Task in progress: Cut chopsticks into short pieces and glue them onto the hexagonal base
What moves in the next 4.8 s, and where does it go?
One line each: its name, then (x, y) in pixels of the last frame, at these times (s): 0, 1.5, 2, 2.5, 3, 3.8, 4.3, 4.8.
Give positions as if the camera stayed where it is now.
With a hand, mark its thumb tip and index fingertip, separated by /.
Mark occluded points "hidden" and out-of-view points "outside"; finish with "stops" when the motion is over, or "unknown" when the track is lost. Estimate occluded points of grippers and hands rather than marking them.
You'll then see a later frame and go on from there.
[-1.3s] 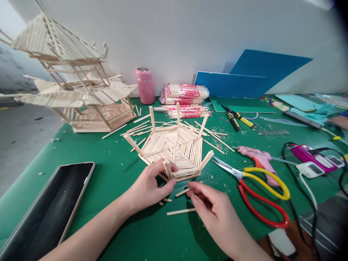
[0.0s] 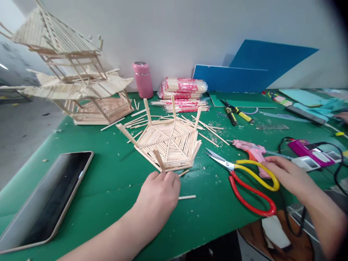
pink hot glue gun: (254, 152) (240, 181) (209, 180) (211, 179) (209, 177) (207, 177) (220, 178) (228, 178)
short wooden chopstick piece: (182, 175) (185, 208) (184, 213) (185, 214) (187, 217) (178, 211) (177, 204) (176, 202)
left hand: (173, 183)/(174, 187) (184, 217)/(190, 209) (185, 210)/(185, 217) (184, 213)/(189, 208) (185, 215)/(189, 208) (183, 213)/(186, 211) (184, 214)/(185, 211) (181, 211)/(185, 212)
right hand: (263, 161)/(262, 163) (237, 201)/(234, 198) (208, 200)/(208, 192) (210, 201)/(210, 191) (209, 197)/(207, 187) (206, 196)/(206, 186) (218, 200)/(217, 188) unknown

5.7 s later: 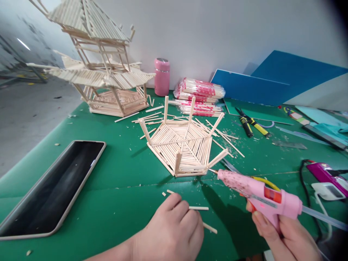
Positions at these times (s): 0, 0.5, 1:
pink hot glue gun: (266, 196) (267, 195) (281, 198)
left hand: (198, 225)/(200, 225) (205, 230)/(199, 230) (198, 208)/(203, 219)
right hand: (254, 219)/(250, 206) (256, 222)/(252, 206) (275, 217)/(266, 218)

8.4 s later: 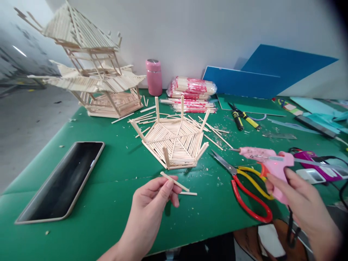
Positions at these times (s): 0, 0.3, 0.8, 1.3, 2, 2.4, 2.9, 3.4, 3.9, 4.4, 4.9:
pink hot glue gun: (273, 161) (257, 157) stops
short wooden chopstick piece: (175, 182) (183, 185) (184, 172) (183, 166) (183, 164) stops
left hand: (174, 182)/(179, 186) (181, 182)/(186, 187) (184, 172)/(187, 175) (184, 164)/(187, 169) (185, 162)/(188, 167) stops
right hand: (268, 174)/(268, 178) (257, 164)/(259, 165) (209, 177)/(206, 176) (209, 153)/(202, 146) (206, 155)/(199, 148) (206, 156)/(198, 150) (206, 156)/(198, 150) stops

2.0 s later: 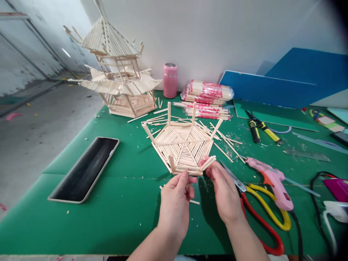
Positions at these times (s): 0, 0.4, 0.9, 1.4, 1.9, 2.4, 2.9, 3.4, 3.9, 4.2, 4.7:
left hand: (191, 171)/(193, 176) (192, 173)/(194, 175) (193, 172)/(194, 175) (193, 172)/(195, 174) (193, 172)/(195, 174) (192, 171)/(195, 175) (192, 171)/(194, 175) (192, 171)/(194, 175) (191, 170)/(194, 175) (192, 170)/(195, 175) (196, 181)/(195, 181)

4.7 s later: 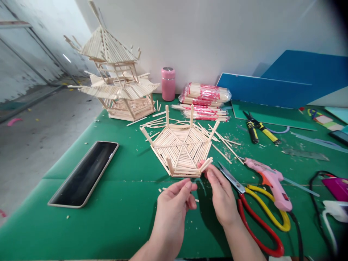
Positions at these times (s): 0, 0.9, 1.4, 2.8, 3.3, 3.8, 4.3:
left hand: (194, 183)/(193, 183) (171, 175)/(177, 174) (171, 175)/(178, 174) (174, 174)/(178, 175) (174, 173)/(178, 173) (174, 174)/(177, 175) (174, 173)/(175, 175)
right hand: (209, 171)/(202, 163) (179, 176)/(177, 180) (178, 170)/(179, 181) (179, 171)/(178, 183) (181, 172)/(177, 185) (181, 171)/(178, 186) (195, 188)/(199, 204)

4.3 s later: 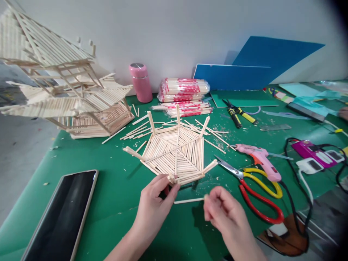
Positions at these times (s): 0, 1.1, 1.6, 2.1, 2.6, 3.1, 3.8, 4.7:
right hand: (205, 194)/(212, 209) (205, 176)/(214, 155) stops

